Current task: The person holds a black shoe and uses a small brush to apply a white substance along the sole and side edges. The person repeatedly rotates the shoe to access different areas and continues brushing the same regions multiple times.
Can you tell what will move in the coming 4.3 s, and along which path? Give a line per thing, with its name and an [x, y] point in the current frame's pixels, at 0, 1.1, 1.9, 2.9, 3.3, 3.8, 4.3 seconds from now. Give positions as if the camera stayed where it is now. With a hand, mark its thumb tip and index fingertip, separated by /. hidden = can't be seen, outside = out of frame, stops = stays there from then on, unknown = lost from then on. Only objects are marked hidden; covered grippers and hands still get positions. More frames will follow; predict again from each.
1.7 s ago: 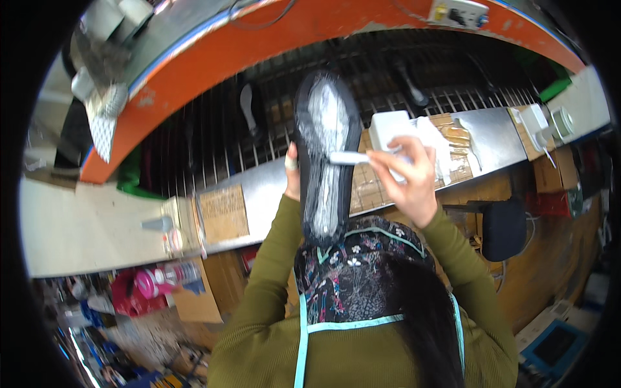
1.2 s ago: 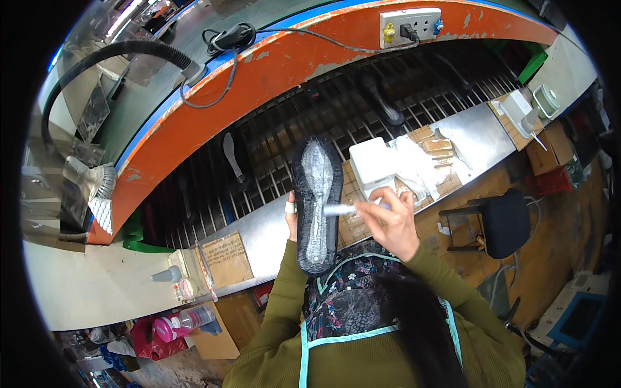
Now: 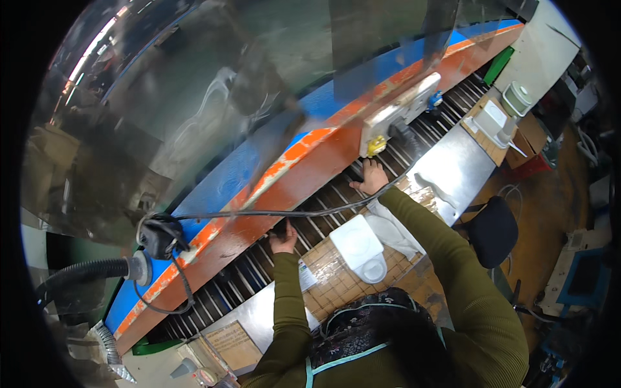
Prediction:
black shoe on a teal last: [279, 229] [247, 218] stops
black shoe on a teal last: [357, 170] [342, 326] outside [330, 379] outside [326, 387] [324, 375]
small white brush: hidden [417, 263] [393, 259] [341, 323] [316, 313] [330, 318] [345, 324]
left hand: [270, 233]/[279, 223] [329, 344]/[340, 307] [297, 371]/[221, 379] [329, 333]/[321, 350] [327, 344]/[319, 362] [325, 342]/[321, 361] [319, 337]/[316, 351]
right hand: [354, 184]/[367, 165] [413, 275]/[406, 271] [391, 258]/[394, 257] [355, 324]/[348, 323] [328, 314]/[320, 313] [342, 317]/[333, 313] [358, 322]/[350, 319]

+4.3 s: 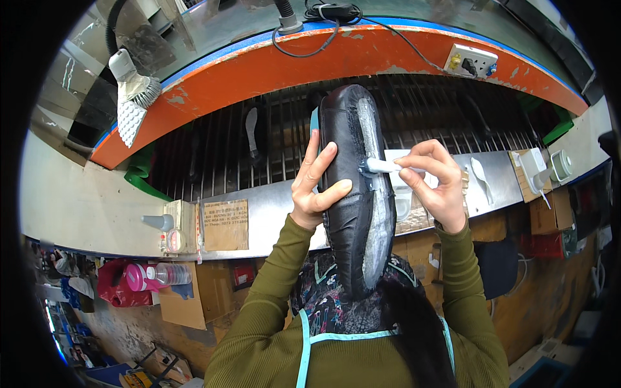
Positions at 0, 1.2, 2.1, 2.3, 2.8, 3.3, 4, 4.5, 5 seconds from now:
black shoe on a teal last: [356, 191] [349, 182] [347, 177] [347, 177] [352, 181] [352, 181] [340, 185] [339, 180] [352, 184]
small white brush: [390, 168] [392, 194] [389, 183] [393, 194] [394, 215] [402, 217] [384, 193] [392, 207] [397, 199]
left hand: [351, 188]/[350, 184] [351, 184]/[351, 179] [346, 179]/[348, 173] [348, 177]/[349, 170] [351, 175]/[351, 161] [350, 176]/[344, 153] [332, 181]/[333, 157] [332, 177]/[329, 150] [345, 185]/[335, 150]
right hand: [400, 172]/[398, 161] [401, 203]/[402, 191] [399, 189]/[397, 178] [399, 197]/[396, 187] [404, 218]/[402, 208] [407, 225]/[405, 216] [392, 198]/[390, 188] [398, 212]/[395, 204] [400, 204]/[397, 195]

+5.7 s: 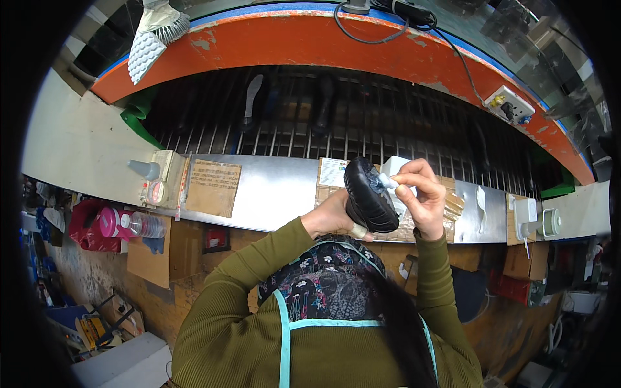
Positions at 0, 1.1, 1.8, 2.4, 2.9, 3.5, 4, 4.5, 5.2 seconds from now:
black shoe on a teal last: [370, 196] [320, 200] [317, 188] [375, 189] [365, 183] [361, 185] [361, 190] [365, 189] [360, 187]
small white brush: [392, 183] [408, 227] [401, 227] [404, 185] [409, 130] [400, 167] [399, 177] [404, 158] [392, 189]
left hand: [369, 240]/[376, 197] [278, 213]/[311, 168] [276, 164]/[322, 166] [366, 211]/[370, 163] [359, 219]/[357, 160] [359, 203]/[360, 159] [355, 190]/[362, 163] [363, 197]/[363, 161] [353, 174]/[363, 164]
right hand: [393, 189]/[391, 178] [410, 229]/[411, 227] [403, 222]/[399, 226] [410, 195]/[414, 185] [417, 145]/[420, 136] [406, 172]/[409, 163] [406, 180]/[408, 171] [410, 164]/[413, 155] [401, 188]/[403, 180]

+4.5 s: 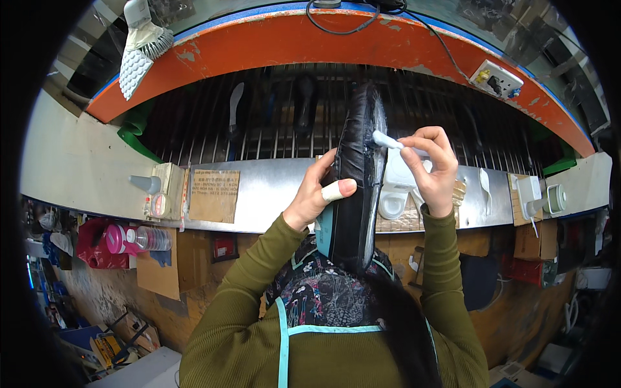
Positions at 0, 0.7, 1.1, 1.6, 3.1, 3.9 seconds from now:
black shoe on a teal last: [358, 178] [354, 177] [350, 179] [343, 181] [340, 164] [349, 170]
small white brush: [394, 144] [386, 176] [384, 180] [377, 168] [380, 209] [391, 205]
left hand: [356, 186]/[355, 152] [344, 164]/[355, 155] [335, 157]/[349, 155] [338, 173]/[339, 156] [332, 138]/[339, 139] [340, 133]/[353, 142]
right hand: [401, 149]/[402, 139] [395, 174]/[396, 165] [391, 187]/[388, 182] [388, 177]/[390, 168] [386, 212]/[385, 204] [397, 209]/[399, 201]

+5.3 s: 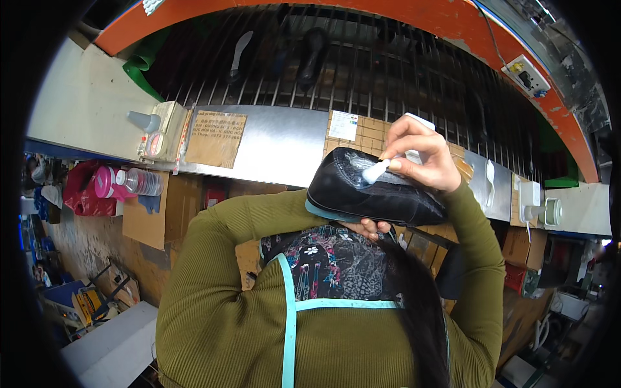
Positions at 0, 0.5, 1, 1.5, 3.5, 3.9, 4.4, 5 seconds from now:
black shoe on a teal last: [374, 191] [378, 206] [376, 208] [363, 184] [388, 139] [358, 123] [295, 110] [285, 114]
small white brush: [380, 169] [363, 151] [369, 170] [441, 146] [451, 108] [421, 192] stops
left hand: [380, 193]/[405, 207] [390, 194]/[414, 218] [389, 186]/[413, 218] [360, 154]/[392, 184] [366, 109]/[393, 124] [328, 94]/[365, 102] [276, 97]/[299, 91] [251, 100]/[297, 97]
right hand: [389, 168]/[384, 157] [374, 155]/[367, 142] [379, 170]/[372, 161] [445, 154]/[441, 151] [446, 128]/[454, 124] [419, 194]/[424, 192] [449, 181]/[449, 179] [488, 176]/[488, 168]

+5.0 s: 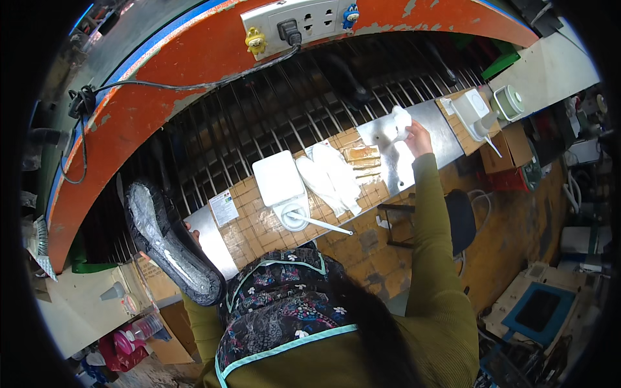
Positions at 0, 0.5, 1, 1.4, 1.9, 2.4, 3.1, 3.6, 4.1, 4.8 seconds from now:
black shoe on a teal last: [173, 242] [187, 233] [179, 261] [175, 268] [173, 261] [171, 261] [173, 261] [177, 261] [175, 269] [180, 270]
small white cloth: [399, 124] [363, 174] [350, 174] [341, 164] [348, 170] [347, 175] stops
left hand: [146, 253]/[170, 222] [153, 245]/[190, 210] [152, 266]/[183, 237] [149, 276]/[174, 246] [152, 268]/[175, 242] [162, 257]/[179, 241] [150, 272]/[176, 240] [156, 267]/[180, 241] [170, 265]/[179, 251] [153, 281]/[180, 250]
right hand: [408, 128]/[405, 118] [366, 174]/[365, 165] [348, 175]/[345, 156] [346, 167]/[350, 162] [357, 163]/[359, 160] [356, 171]/[355, 167] [342, 156]/[342, 152] [346, 159]/[348, 158] [357, 176]/[355, 169] [358, 166]/[358, 157]

